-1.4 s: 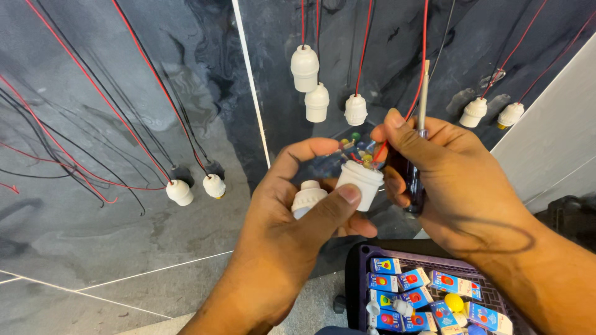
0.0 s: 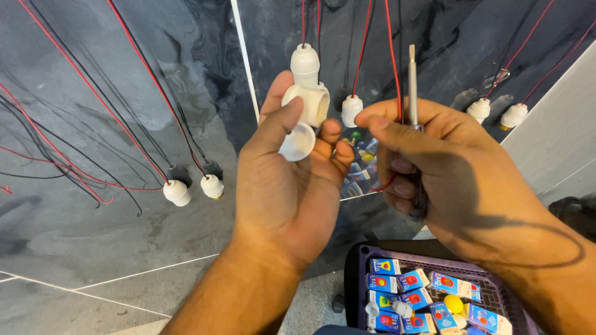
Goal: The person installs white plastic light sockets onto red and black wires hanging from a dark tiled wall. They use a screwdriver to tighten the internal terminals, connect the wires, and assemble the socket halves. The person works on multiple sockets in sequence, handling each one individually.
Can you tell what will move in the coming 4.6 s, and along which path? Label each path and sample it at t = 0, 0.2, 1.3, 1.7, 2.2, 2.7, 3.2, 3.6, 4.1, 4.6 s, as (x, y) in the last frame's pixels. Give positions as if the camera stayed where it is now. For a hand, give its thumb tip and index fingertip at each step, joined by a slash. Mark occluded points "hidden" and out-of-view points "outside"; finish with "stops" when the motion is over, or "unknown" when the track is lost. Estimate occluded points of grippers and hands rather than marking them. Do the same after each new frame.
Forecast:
white socket body with brass terminals: (308, 102) (340, 94) (314, 179) (292, 177) (296, 187) (295, 192) stops
white domed socket cap: (297, 141) (334, 133) (342, 149) (327, 158) (331, 170) (328, 178) stops
screwdriver with purple handle: (414, 130) (400, 141) (393, 155) (419, 143) (428, 150) (449, 124) (444, 151) (445, 154) (442, 159) (445, 148)
red and black wire pair: (398, 84) (393, 56) (396, 68) (415, 83) (387, 94) (441, 92) (445, 97) (443, 97) (447, 96) (454, 95)
left hand: (292, 100)/(293, 69) (326, 103)/(319, 76) (353, 157)/(338, 161) (344, 174)/(323, 147) (348, 185)/(329, 161) (344, 193)/(324, 163) (349, 193)/(324, 175) (350, 188)/(324, 178) (343, 185)/(321, 169) (347, 190)/(323, 170)
right hand: (381, 125)/(366, 128) (354, 153)/(348, 155) (354, 160)/(348, 162) (399, 132)/(386, 125) (383, 157)/(384, 165) (397, 131)/(397, 131) (387, 156)/(398, 144) (387, 162)/(398, 150) (385, 171)/(388, 159) (388, 156)/(389, 150)

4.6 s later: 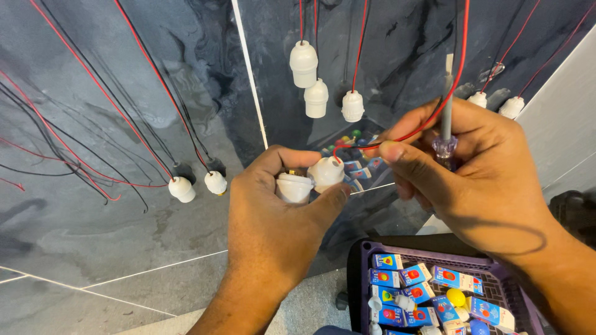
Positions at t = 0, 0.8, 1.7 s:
white socket body with brass terminals: (294, 187) (299, 190) (313, 197)
white domed socket cap: (327, 173) (332, 174) (341, 180)
screwdriver with purple handle: (445, 141) (444, 144) (429, 151)
red and black wire pair: (453, 88) (449, 87) (412, 93)
left hand: (348, 185)/(324, 165) (351, 184)/(329, 172) (356, 195)/(339, 174)
right hand: (388, 150)/(390, 145) (392, 148)/(392, 146) (378, 163)/(377, 150)

